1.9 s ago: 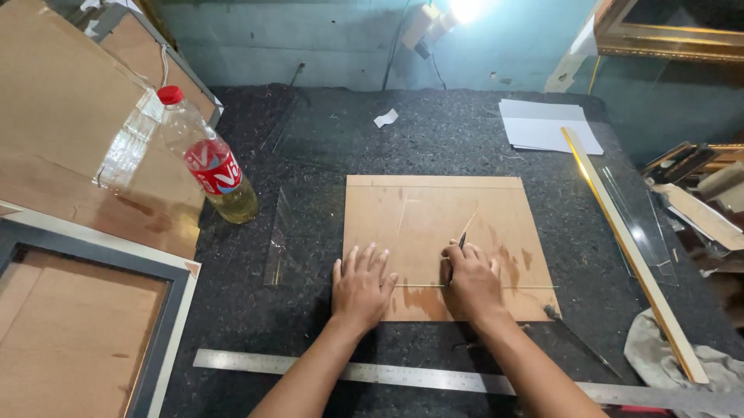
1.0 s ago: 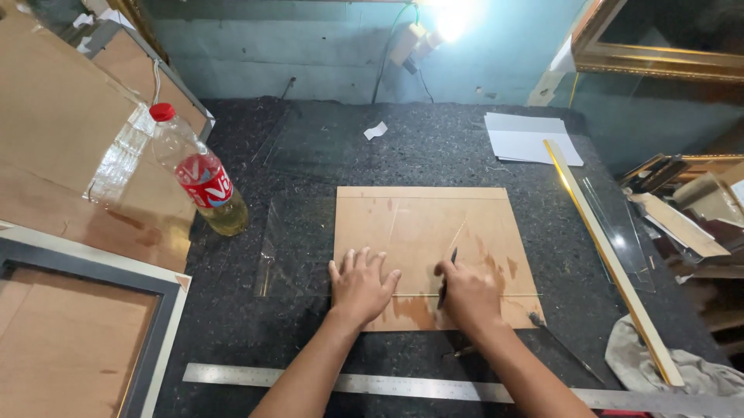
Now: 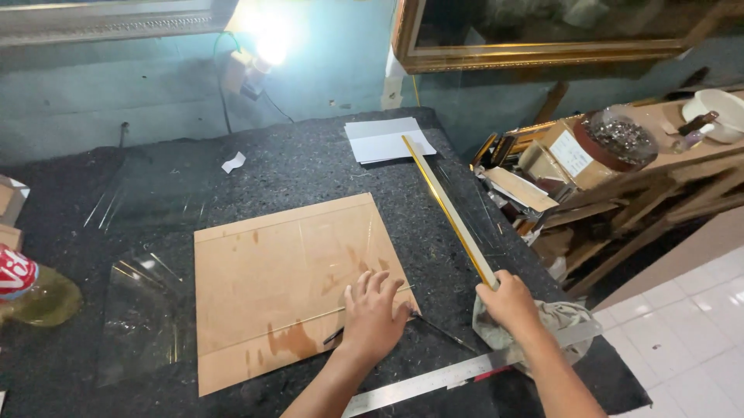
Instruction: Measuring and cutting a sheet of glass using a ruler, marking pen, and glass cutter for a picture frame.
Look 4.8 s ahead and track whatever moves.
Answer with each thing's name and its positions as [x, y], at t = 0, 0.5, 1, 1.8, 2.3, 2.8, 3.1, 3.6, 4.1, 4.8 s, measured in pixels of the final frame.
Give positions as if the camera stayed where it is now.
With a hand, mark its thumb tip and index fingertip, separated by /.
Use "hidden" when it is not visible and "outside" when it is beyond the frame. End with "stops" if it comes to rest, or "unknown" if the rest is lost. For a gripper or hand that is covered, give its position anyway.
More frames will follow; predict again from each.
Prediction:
cream and gold straightedge strip: [449, 209] [281, 225] [257, 258] [255, 265] [250, 262] [252, 262] [254, 260] [253, 261] [254, 268] [255, 271]
left hand: [407, 303]/[401, 283] [298, 300]/[283, 276] [254, 334]/[245, 318] [255, 283]/[246, 248] [253, 283]/[239, 259] [254, 282]/[240, 249] stops
right hand: [480, 287]/[491, 284] [291, 339]/[313, 308] [265, 367]/[281, 324] [257, 362]/[265, 319] [260, 365]/[263, 319] [261, 363]/[265, 318] [262, 362]/[267, 318] [262, 364]/[266, 319] [257, 367]/[262, 341] [252, 369]/[257, 340]

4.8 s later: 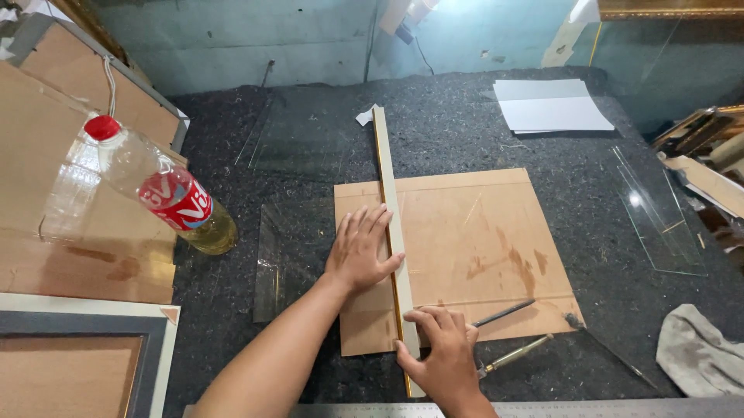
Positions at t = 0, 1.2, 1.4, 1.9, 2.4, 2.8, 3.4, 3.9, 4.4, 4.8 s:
thin dark oil brush: [610, 351] [610, 351] [610, 351] [610, 351] [610, 351] [621, 333] [430, 303] [408, 209] [431, 342] [442, 324]
left hand: [402, 257]/[391, 213] [402, 257]/[392, 214] [404, 258]/[393, 214] [404, 293]/[392, 214] [405, 295]/[393, 218] [406, 292]/[393, 221] [408, 292]/[393, 218] [397, 281]/[393, 216] [405, 294]/[393, 217] [408, 295]/[395, 219]
right hand: [398, 346]/[405, 318] [401, 346]/[406, 320] [401, 348]/[407, 320] [401, 348]/[407, 322] [533, 329]/[522, 314] [631, 353]/[635, 351] [431, 316]/[429, 303] [405, 218]/[407, 207] [434, 368]/[434, 350] [451, 343]/[439, 322]

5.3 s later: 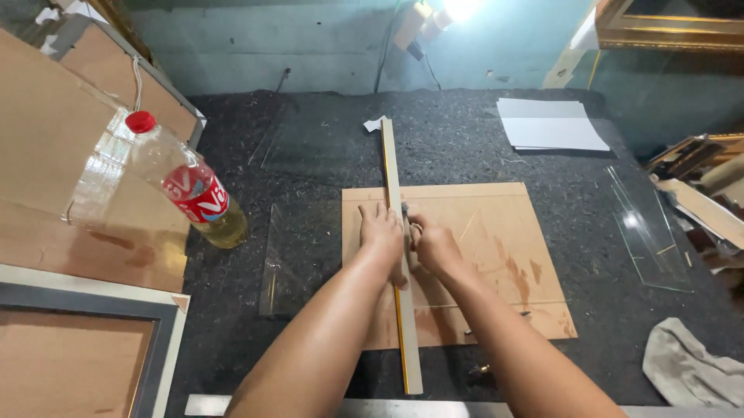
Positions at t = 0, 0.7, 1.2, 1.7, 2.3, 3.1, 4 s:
thin dark oil brush: [410, 230] [432, 343] [571, 322] [587, 346] stops
brass-handled glass cutter: [481, 370] [481, 370] [481, 370] [489, 339] [418, 316] [395, 193] [425, 317]
left hand: [399, 248]/[401, 221] [403, 275]/[399, 226] [406, 289]/[397, 227] [408, 293]/[396, 227] [403, 281]/[397, 224] [385, 241]/[393, 223] [390, 246]/[396, 229]
right hand: [409, 230]/[403, 222] [435, 352]/[427, 335] [549, 355]/[546, 331] [484, 326]/[474, 324] [421, 314]/[423, 309] [408, 203]/[414, 210] [442, 314]/[439, 309]

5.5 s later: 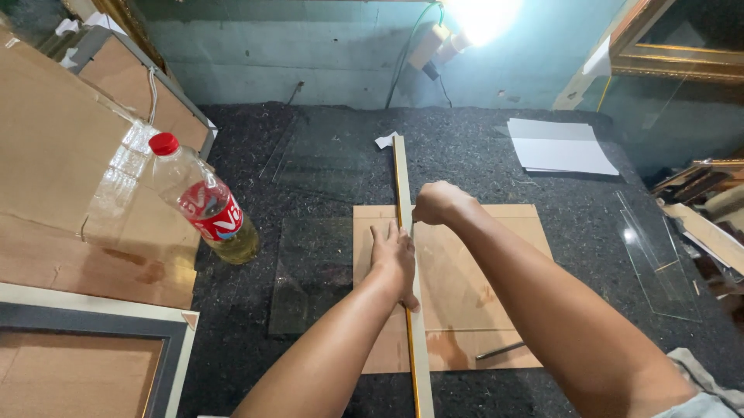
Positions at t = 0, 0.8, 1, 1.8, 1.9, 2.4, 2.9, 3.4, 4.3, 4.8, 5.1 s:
brass-handled glass cutter: [416, 217] [416, 215] [417, 216] [416, 215] [416, 215] [416, 214] [417, 216] [415, 217] [454, 312] [428, 267] [419, 219]
left hand: [403, 284]/[414, 245] [406, 280]/[416, 248] [404, 282]/[415, 247] [405, 297]/[415, 245] [405, 297]/[415, 245] [404, 290]/[416, 246] [409, 287]/[416, 247] [414, 310]/[411, 247] [421, 296]/[417, 254] [418, 287]/[417, 247] [412, 282]/[414, 245]
right hand: [414, 213]/[423, 211] [414, 214]/[423, 215] [415, 213]/[423, 214] [414, 210]/[422, 213] [414, 210]/[422, 212] [413, 210]/[422, 212] [413, 211]/[422, 214] [412, 218]/[421, 214] [463, 332]/[454, 325] [432, 274]/[429, 269] [419, 221]/[422, 218]

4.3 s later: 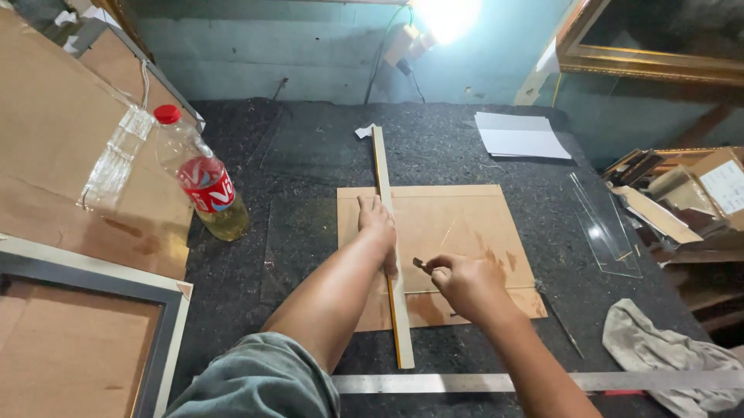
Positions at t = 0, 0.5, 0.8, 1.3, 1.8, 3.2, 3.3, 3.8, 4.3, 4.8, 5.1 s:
cream and gold straightedge strip: [391, 236] [391, 234] [390, 233] [391, 235] [392, 236] [400, 340] [407, 344] [394, 349] stops
brass-handled glass cutter: [428, 268] [406, 237] [397, 196] [409, 289] [432, 287] [478, 315] [452, 326] [448, 332] [448, 332] hidden hidden
clear glass sheet: [396, 244] [396, 244] [396, 244] [396, 244] [396, 244] [396, 244] [396, 244] [396, 244] [396, 239] [396, 243] [452, 238]
left hand: [397, 253]/[394, 219] [395, 242]/[393, 211] [389, 238]/[391, 208] [390, 233]/[392, 214] [396, 278]/[391, 214] [430, 363]/[419, 338] [425, 362]/[409, 344] [397, 325]/[386, 325] [340, 207]/[329, 190] [340, 176]/[323, 191] [343, 170]/[324, 189]
right hand: [434, 275]/[427, 273] [408, 236]/[405, 235] [396, 194]/[399, 193] [410, 289]/[411, 285] [425, 295]/[432, 313] [501, 329]/[507, 325] [472, 339]/[468, 330] [451, 310]/[454, 309] [433, 217]/[434, 215] [411, 179]/[409, 179] [405, 172]/[414, 185]

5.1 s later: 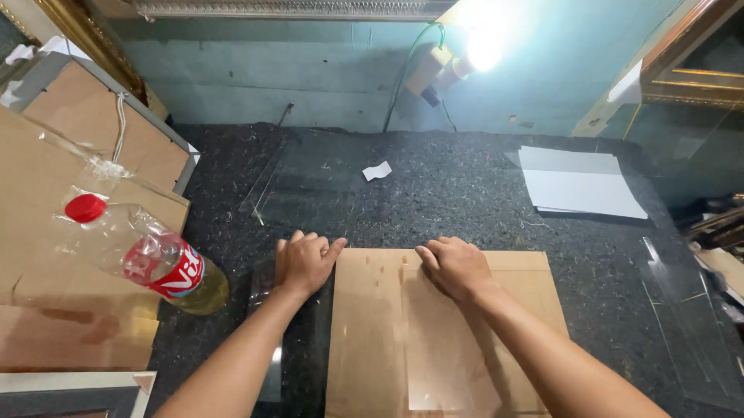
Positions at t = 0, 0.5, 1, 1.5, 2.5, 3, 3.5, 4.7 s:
clear glass sheet: [479, 331] [482, 333] [483, 333] [481, 331] [533, 258] [451, 193] [443, 203] [391, 319]
clear glass offcut: [331, 329] [323, 325] [330, 322] [319, 319] stops
left hand: [345, 243]/[321, 263] [330, 236]/[313, 262] [330, 249]/[321, 252] [474, 412]/[446, 359] [429, 410]/[428, 389] unknown
right hand: [422, 250]/[434, 262] [445, 247]/[457, 258] [579, 314]/[581, 310] [594, 337]/[586, 333] [639, 287]/[629, 264] [525, 199]/[520, 186] [514, 206]/[507, 193] [497, 388]/[475, 349]

